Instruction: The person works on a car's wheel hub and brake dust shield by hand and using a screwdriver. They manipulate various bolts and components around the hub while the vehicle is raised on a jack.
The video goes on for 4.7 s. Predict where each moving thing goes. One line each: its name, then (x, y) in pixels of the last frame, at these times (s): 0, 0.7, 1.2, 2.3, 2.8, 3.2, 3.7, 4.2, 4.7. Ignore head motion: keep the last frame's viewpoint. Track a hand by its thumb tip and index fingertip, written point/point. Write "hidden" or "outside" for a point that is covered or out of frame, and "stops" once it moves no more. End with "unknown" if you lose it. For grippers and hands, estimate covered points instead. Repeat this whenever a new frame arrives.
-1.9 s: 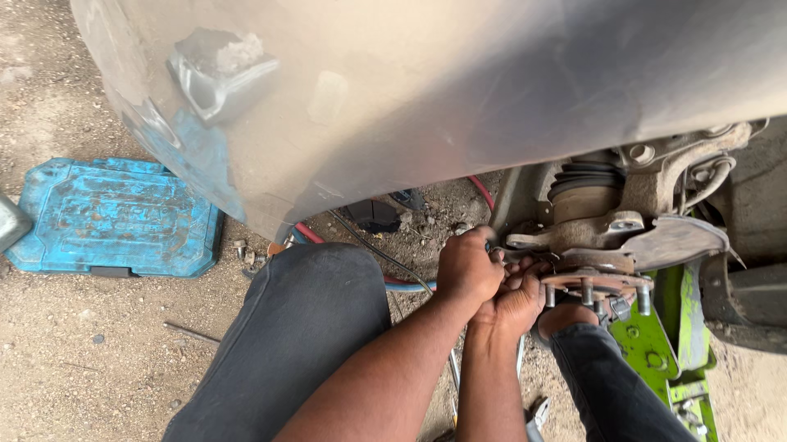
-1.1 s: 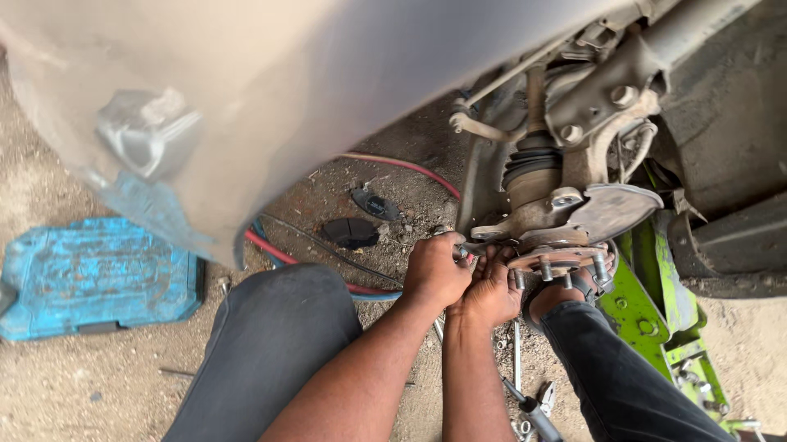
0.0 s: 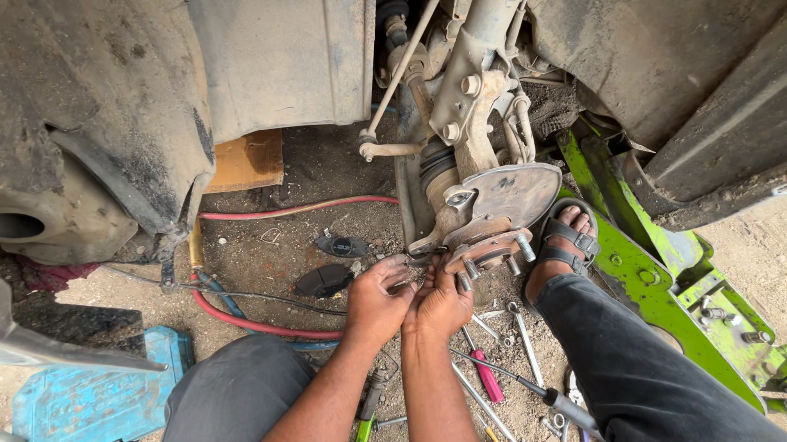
left hand: (414, 287)/(405, 256) (413, 285)/(407, 262) (413, 280)/(410, 261) (415, 285)/(407, 261) (413, 279)/(410, 261) (416, 282)/(409, 259) (412, 271)/(410, 260) (411, 269)/(406, 252) (430, 259)/(424, 231)

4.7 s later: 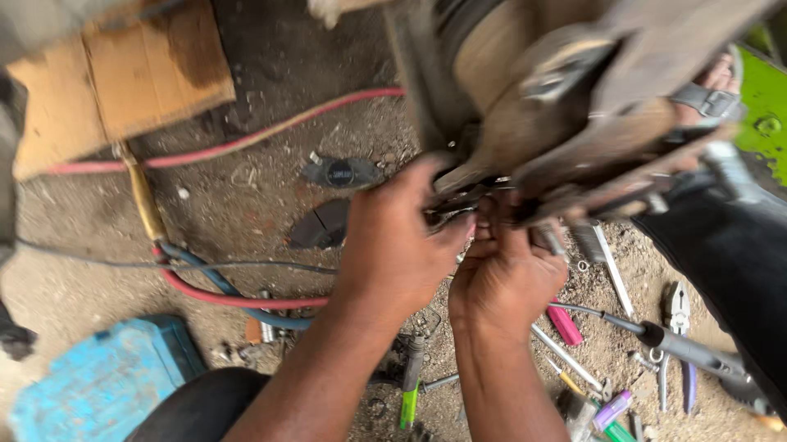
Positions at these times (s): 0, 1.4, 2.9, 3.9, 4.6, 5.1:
left hand: (472, 218)/(454, 165) (420, 235)/(442, 220) (417, 221)/(437, 212) (412, 223)/(427, 219) (401, 222)/(415, 228) (406, 215)/(423, 214)
right hand: (505, 197)/(517, 194) (537, 217)/(537, 205) (550, 221)/(533, 213) (520, 204)/(514, 187) (518, 213)/(499, 219) (521, 214)/(506, 209)

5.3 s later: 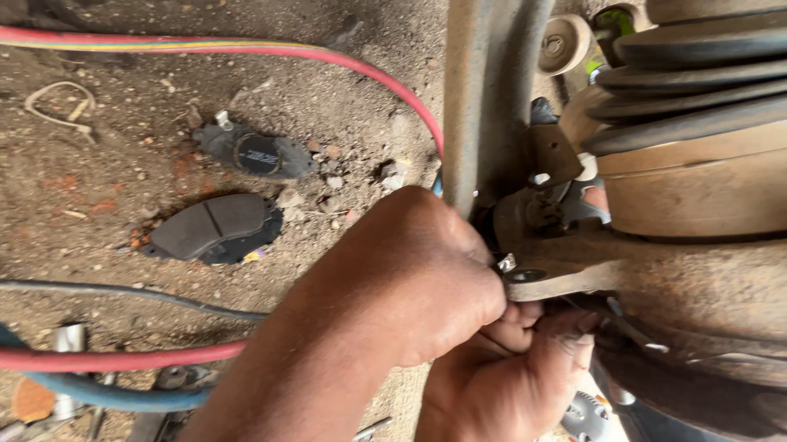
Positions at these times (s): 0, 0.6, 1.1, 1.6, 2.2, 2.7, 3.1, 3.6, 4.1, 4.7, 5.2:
left hand: (483, 311)/(484, 309) (472, 303)/(485, 307) (502, 315)/(496, 311) (485, 305)/(479, 305) (498, 306)/(493, 294) (501, 313)/(492, 298) (497, 317)/(498, 277) (481, 317)/(505, 287) (510, 332)/(504, 279) (546, 338)/(561, 281) (545, 323)/(527, 230)
right hand: (587, 315)/(557, 281) (602, 325)/(567, 303) (614, 320)/(568, 284) (608, 317)/(581, 280) (617, 313)/(573, 269) (628, 295)/(574, 248) (616, 304)/(587, 273) (599, 319)/(579, 274) (601, 318)/(580, 278) (581, 320)/(602, 296) (529, 325)/(564, 277)

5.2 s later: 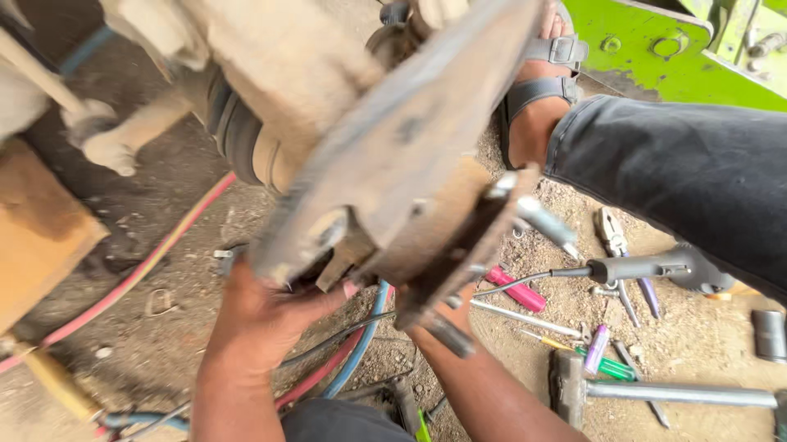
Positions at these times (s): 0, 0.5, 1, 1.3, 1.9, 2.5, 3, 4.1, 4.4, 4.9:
metal brake dust shield: (412, 135) (412, 135) (412, 135) (412, 135) (412, 135) (295, 23) (316, 25) (313, 37) (274, 64) (273, 99)
left hand: (342, 291)/(318, 237) (365, 372)/(347, 351) (327, 339)/(331, 322) (339, 297)/(342, 287) (344, 276)/(339, 256) (337, 239)/(339, 227) (320, 259)/(322, 240) (337, 253)/(332, 241) (330, 247)/(328, 243) (325, 249)/(330, 241)
right hand: (392, 285)/(421, 231) (359, 262)/(370, 250) (360, 268)/(372, 243) (356, 285)/(370, 239) (481, 180)/(494, 170) (92, 404)/(95, 249) (205, 208)/outside (252, 141)/outside (225, 195)/outside (381, 305)/(360, 280)

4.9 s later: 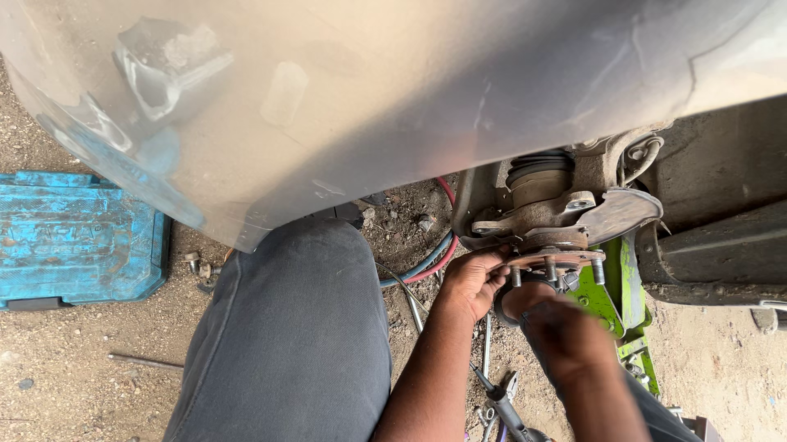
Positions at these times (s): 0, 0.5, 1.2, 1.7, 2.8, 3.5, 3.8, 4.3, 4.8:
green-handled screwdriver with yellow shaft: hidden hidden hidden hidden outside outside outside (605, 439) (699, 367)
left hand: (503, 250)/(503, 250) (502, 257)/(503, 249) (468, 244)/(471, 234) (485, 253)/(480, 243) (526, 254)/(520, 227) (510, 249)/(523, 216) (519, 255)/(524, 219) (521, 252)/(519, 213) (508, 245)/(514, 208)
right hand: (536, 292)/(526, 276) (496, 263)/(505, 250) (510, 255)/(505, 254) (504, 243)/(506, 245) (489, 278)/(486, 272) (465, 421)/(468, 426) (472, 428)/(477, 421) (469, 432)/(470, 431) (531, 347)/(521, 335)

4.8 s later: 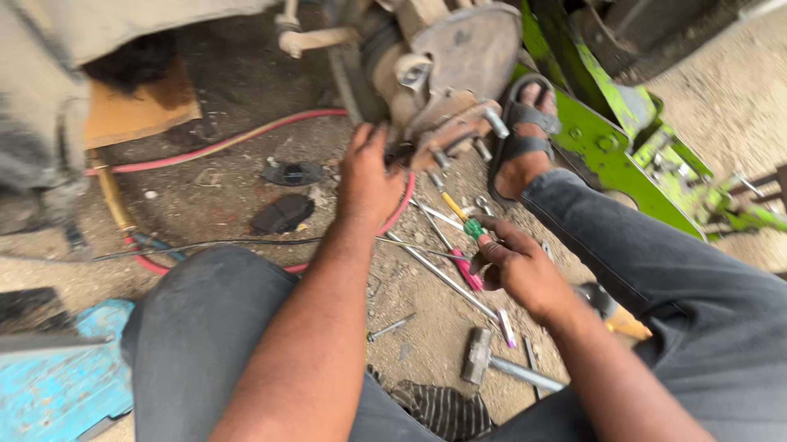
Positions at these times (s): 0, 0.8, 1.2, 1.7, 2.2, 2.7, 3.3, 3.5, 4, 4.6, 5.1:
green-handled screwdriver with yellow shaft: (470, 225) (339, 262) (307, 266) (321, 260) (323, 260) (324, 259) (326, 258) (325, 259) (334, 257) stops
left hand: (406, 161)/(388, 123) (406, 157)/(391, 112) (396, 159)/(387, 113) (391, 163)/(385, 120) (399, 165)/(384, 115) (399, 169)/(390, 124) (398, 171)/(388, 120) (397, 171)/(387, 115) (394, 168)/(380, 110) (438, 170)/(441, 169) (434, 169)/(429, 177)
right hand: (478, 244)/(474, 235) (464, 238)/(458, 213) (434, 232)/(436, 217) (436, 233)/(443, 215) (434, 235)/(445, 213) (436, 233)/(435, 210) (431, 232)/(433, 211) (427, 232)/(432, 210) (433, 228)/(437, 208) (452, 216)/(440, 221) (452, 213)/(443, 236)

